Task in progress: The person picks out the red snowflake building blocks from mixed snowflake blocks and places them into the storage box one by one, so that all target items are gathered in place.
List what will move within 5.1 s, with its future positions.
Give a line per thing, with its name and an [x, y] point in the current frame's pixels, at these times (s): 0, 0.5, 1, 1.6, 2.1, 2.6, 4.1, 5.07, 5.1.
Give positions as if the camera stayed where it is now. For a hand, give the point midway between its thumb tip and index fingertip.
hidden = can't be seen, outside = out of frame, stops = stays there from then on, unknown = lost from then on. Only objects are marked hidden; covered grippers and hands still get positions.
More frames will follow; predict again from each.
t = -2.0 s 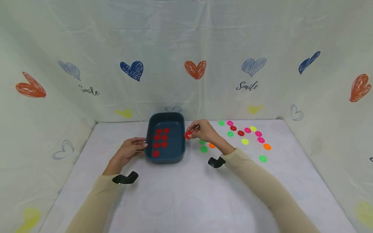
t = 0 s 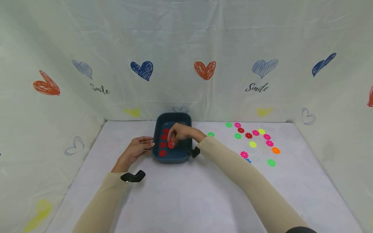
red snowflake block: [171, 145] [171, 147] [170, 150] [171, 154] stops
right hand: [169, 145] [169, 146] [167, 150] [168, 151] [169, 146] [185, 136] [242, 131] [248, 133] [248, 133]

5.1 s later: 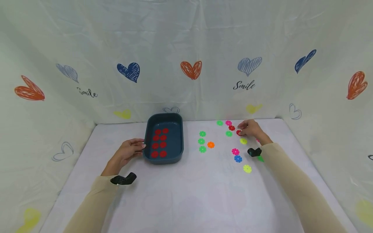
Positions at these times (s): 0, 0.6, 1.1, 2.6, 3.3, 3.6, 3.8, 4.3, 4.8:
red snowflake block: [240, 133] [239, 133] [238, 135] [199, 128] [184, 128] [179, 128] [175, 127] [170, 128] [169, 130]
right hand: [239, 131] [237, 133] [237, 135] [198, 127] [183, 127] [177, 127] [174, 126] [168, 128] [167, 129]

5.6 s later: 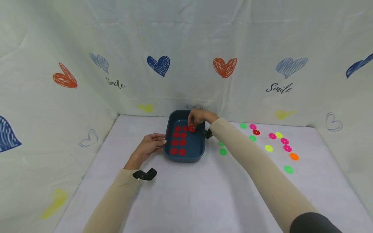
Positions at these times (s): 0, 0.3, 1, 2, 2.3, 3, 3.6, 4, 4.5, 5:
right hand: [190, 128] [190, 127] [191, 126] [190, 125] [199, 125] [223, 130] [242, 134] [253, 133] [257, 132] [257, 132]

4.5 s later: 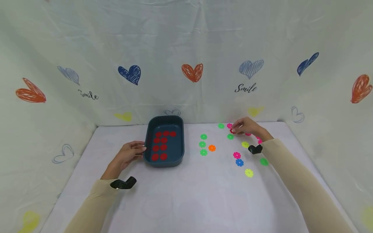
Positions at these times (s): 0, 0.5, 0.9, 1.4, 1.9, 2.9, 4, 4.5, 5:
red snowflake block: [233, 131] [232, 132] [232, 131] [232, 131] [233, 132] [208, 126] [180, 129] [173, 132] [170, 134]
right hand: [232, 131] [233, 130] [232, 132] [233, 133] [234, 132] [208, 126] [179, 129] [172, 132] [169, 134]

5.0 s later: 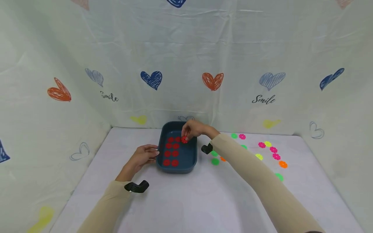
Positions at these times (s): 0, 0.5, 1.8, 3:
red snowflake block: [184, 139] [182, 142] [183, 147] [185, 147]

